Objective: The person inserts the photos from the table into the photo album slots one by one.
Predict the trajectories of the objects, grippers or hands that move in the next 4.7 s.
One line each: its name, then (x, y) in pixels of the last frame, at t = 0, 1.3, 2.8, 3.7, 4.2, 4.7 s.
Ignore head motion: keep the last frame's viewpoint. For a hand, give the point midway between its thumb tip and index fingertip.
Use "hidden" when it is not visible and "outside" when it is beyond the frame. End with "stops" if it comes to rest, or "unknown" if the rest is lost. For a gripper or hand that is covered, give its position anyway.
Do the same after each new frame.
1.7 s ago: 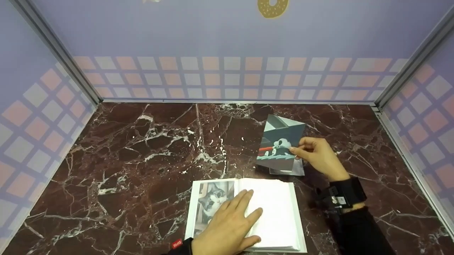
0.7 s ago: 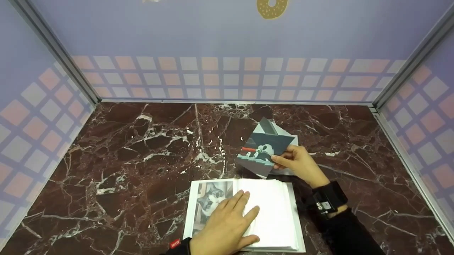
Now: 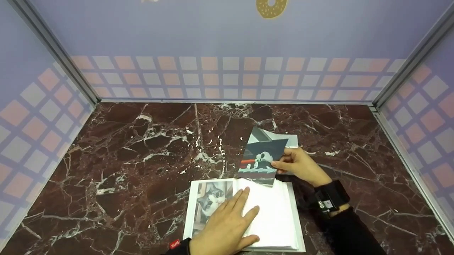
dark blue Snoopy cartoon photo: (262, 157) (262, 158) (257, 170) (257, 177) (258, 180) (258, 186)
right hand: (278, 161) (275, 163) (266, 150) (264, 157) (263, 158) (262, 164)

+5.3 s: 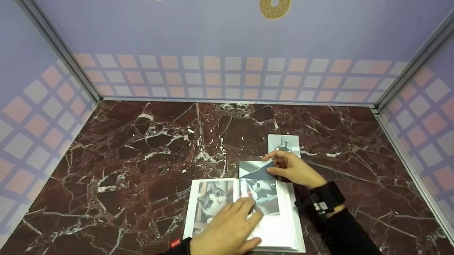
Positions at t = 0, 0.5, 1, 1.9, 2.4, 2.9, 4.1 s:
dark blue Snoopy cartoon photo: (259, 188) (259, 190) (258, 195) (259, 198) (258, 202) (258, 205) (259, 209)
right hand: (262, 163) (262, 164) (262, 167) (261, 170) (260, 172) (261, 175) (259, 180)

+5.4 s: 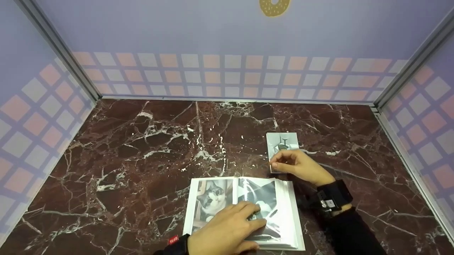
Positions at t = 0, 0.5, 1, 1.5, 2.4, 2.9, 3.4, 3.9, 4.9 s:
dark blue Snoopy cartoon photo: (258, 209) (258, 209) (258, 207) (256, 205) (257, 205) (255, 201) (241, 195) hidden hidden
left hand: (261, 231) (261, 229) (264, 225) (271, 229) (260, 229) (255, 219) (227, 216) (202, 216) (191, 224)

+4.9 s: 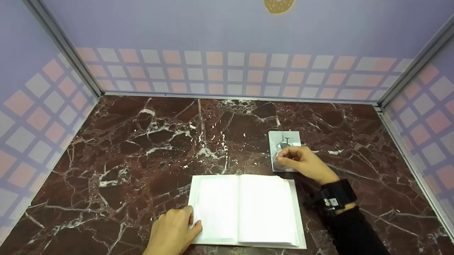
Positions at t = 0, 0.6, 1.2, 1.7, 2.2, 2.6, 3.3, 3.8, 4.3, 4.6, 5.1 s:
white photo album: (245, 211) (245, 210) (248, 211) (256, 212) (264, 214) stops
light grey photo of a cat and chair: (286, 151) (286, 151) (286, 151) (287, 150) (288, 150) (287, 150) (289, 146) (282, 139) (255, 145) (247, 149) (243, 149)
left hand: (193, 220) (239, 226) (248, 226) (258, 227) (265, 230) (268, 231) unknown
right hand: (276, 157) (281, 150) (293, 133) (292, 135) (292, 137) (294, 139) (298, 137) (292, 129) (268, 139) (261, 145) (255, 147)

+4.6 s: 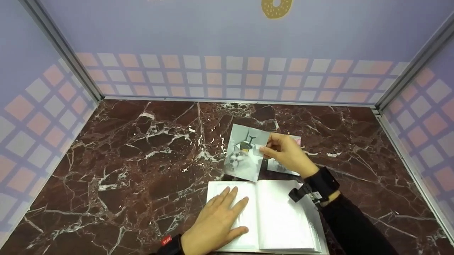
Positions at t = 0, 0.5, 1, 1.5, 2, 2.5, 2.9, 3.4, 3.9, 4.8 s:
light grey photo of a cat and chair: (245, 152) (241, 152) (240, 152) (240, 152) (241, 153) (241, 156) (240, 155) (242, 160) (238, 167) (236, 175)
right hand: (260, 148) (254, 150) (250, 147) (250, 146) (251, 148) (252, 150) (251, 150) (252, 155) (251, 160) (243, 153)

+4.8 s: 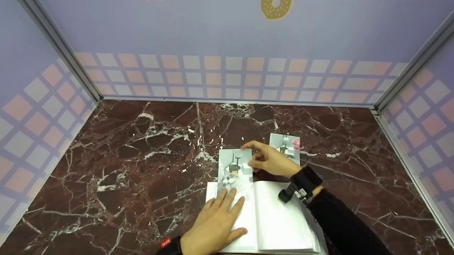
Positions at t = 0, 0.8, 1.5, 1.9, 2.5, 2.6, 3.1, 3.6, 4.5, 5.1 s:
light grey photo of a cat and chair: (236, 176) (236, 186) (235, 191) (234, 193) (234, 195) (234, 195) (234, 197) (234, 202) (235, 207) (233, 212)
right hand: (242, 154) (239, 163) (241, 166) (240, 169) (241, 169) (241, 169) (240, 170) (240, 174) (243, 178) (241, 183)

